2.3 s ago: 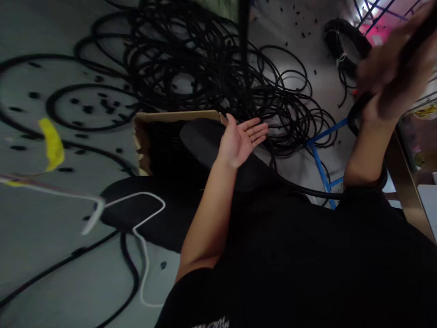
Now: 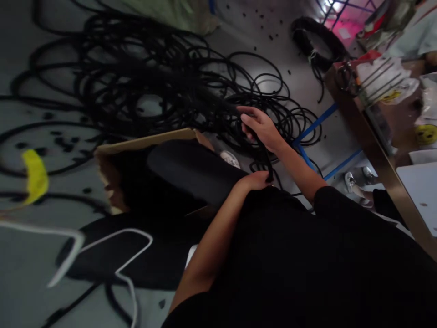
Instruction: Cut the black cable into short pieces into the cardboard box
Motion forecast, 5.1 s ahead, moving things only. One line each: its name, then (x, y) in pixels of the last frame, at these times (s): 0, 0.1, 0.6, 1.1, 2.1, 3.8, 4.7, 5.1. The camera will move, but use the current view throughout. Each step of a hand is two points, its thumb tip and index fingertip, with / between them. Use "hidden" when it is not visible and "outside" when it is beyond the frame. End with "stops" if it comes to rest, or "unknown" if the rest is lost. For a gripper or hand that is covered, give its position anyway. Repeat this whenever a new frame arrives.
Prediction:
long black cable: (263, 150) (259, 152) (227, 169) (227, 160) hidden (176, 204) (177, 223) (151, 230)
black-handled scissors: (347, 78) (347, 78) (347, 78) (344, 75) (177, 203) (189, 193) (199, 197) (204, 198)
left hand: (272, 176)/(269, 171) (262, 169)/(260, 162) (180, 135)/(199, 152) (201, 132)/(207, 143) unknown
right hand: (232, 115)/(233, 112) (232, 127)/(233, 124) (269, 152)/(266, 149) (340, 83)/(345, 76) (196, 211)/(161, 203) (192, 201)/(190, 199) unknown

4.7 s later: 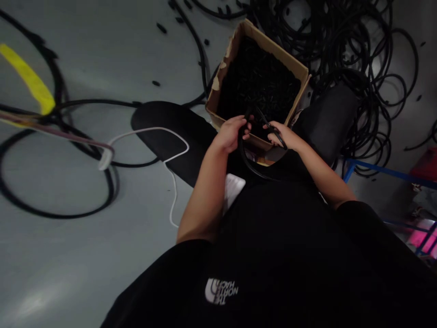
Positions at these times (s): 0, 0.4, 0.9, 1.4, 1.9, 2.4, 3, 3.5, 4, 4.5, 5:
long black cable: (242, 141) (233, 133) (251, 127) (243, 140) (240, 137) (245, 139) (247, 141) (247, 147) (243, 147) (241, 145) (252, 139)
black-handled scissors: (272, 141) (274, 146) (271, 136) (263, 119) (268, 125) (267, 122) (267, 123) (268, 124) (271, 124) (272, 124) (266, 126)
left hand: (251, 114)/(249, 118) (234, 105)/(237, 105) (257, 124)/(244, 126) (255, 109)/(245, 112) (248, 105)/(247, 105) (260, 115)/(249, 116) (262, 114)/(250, 117) (267, 123)/(255, 123) (265, 116)/(258, 125) (261, 108)/(256, 123) (270, 109)/(260, 115)

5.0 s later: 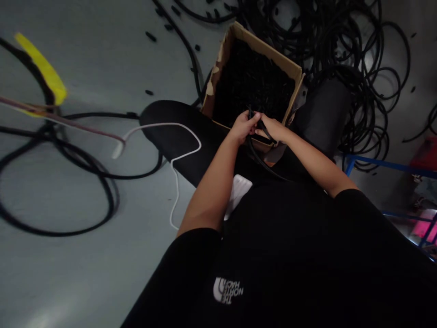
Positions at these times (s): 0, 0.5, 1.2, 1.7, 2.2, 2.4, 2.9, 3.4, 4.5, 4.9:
long black cable: (250, 141) (251, 138) (248, 134) (240, 126) (237, 128) (237, 129) (252, 122) (252, 119) (242, 142) (241, 138)
black-handled scissors: (263, 128) (263, 122) (267, 121) (270, 140) (272, 133) (275, 125) (275, 119) (269, 125) (268, 123) (275, 120)
left hand: (266, 110)/(256, 116) (258, 104)/(249, 112) (246, 103)/(252, 108) (220, 86)/(225, 95) unknown
right hand: (257, 132)/(251, 118) (260, 129)/(263, 120) (266, 129)/(266, 123) (260, 156)/(265, 147) (261, 144)/(268, 136) (262, 135)/(272, 133) (255, 117)/(268, 123) (263, 131)/(273, 133) (266, 132)/(274, 130) (261, 126)/(272, 124)

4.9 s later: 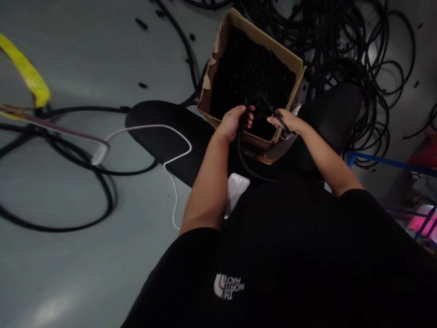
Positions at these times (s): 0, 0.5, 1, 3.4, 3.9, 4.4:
long black cable: (240, 135) (246, 138) (247, 138) (245, 115) (242, 111) (245, 115)
black-handled scissors: (275, 116) (270, 123) (266, 117) (264, 126) (267, 134) (267, 137)
left hand: (250, 100)/(252, 110) (260, 116)/(251, 115) (264, 108)/(251, 111) (234, 89)/(230, 102) (218, 76)/(226, 92) (236, 84)/(236, 91)
right hand: (261, 122)/(272, 120) (256, 130)/(269, 130) (258, 123)/(268, 124) (251, 131)/(255, 130) (258, 141)/(258, 137) (253, 138)/(257, 132)

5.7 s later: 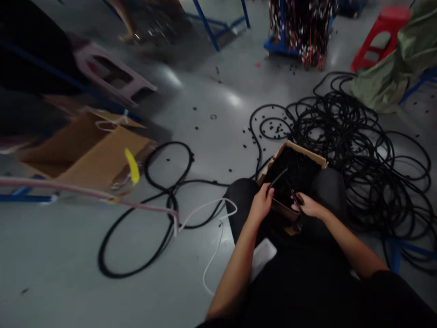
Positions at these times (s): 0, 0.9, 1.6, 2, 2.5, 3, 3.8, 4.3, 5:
long black cable: (274, 181) (278, 195) (279, 196) (281, 195) (285, 199) (284, 198) (280, 209) (280, 208) (271, 219)
left hand: (275, 190)/(274, 190) (276, 201)/(277, 196) (281, 196)/(277, 195) (282, 194)/(279, 195) (285, 198)/(284, 201) (289, 199)/(282, 200) (285, 197)/(283, 205) (288, 197)/(285, 206) (289, 196)/(279, 199)

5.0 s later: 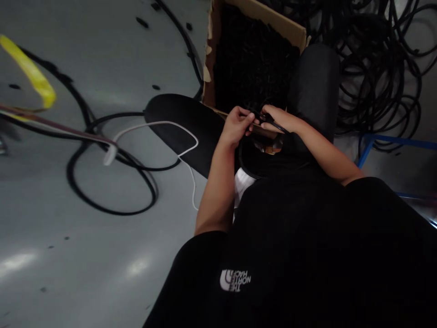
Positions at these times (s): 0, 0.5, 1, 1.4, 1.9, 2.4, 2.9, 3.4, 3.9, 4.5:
long black cable: (243, 141) (244, 137) (244, 139) (243, 141) (244, 139) (242, 134) (241, 131) (243, 129) (250, 136) (253, 137)
black-handled scissors: (266, 119) (264, 115) (264, 116) (270, 119) (270, 119) (268, 129) (259, 142) (277, 117) (270, 111) (268, 117)
left hand: (258, 108)/(247, 115) (260, 112)/(245, 113) (263, 115)/(248, 116) (261, 118)/(251, 123) (260, 115)/(253, 119) (246, 97)/(245, 96) (246, 93)/(239, 93) (251, 98)/(250, 106) (265, 111)/(254, 114) (260, 116)/(256, 112)
right hand: (258, 125)/(260, 119) (262, 122)/(261, 117) (263, 123)/(263, 117) (265, 127)/(266, 120) (263, 126)/(267, 119) (257, 132)/(260, 131) (249, 150)/(250, 143) (268, 125)/(270, 121) (265, 119)/(267, 119) (265, 121)/(265, 124)

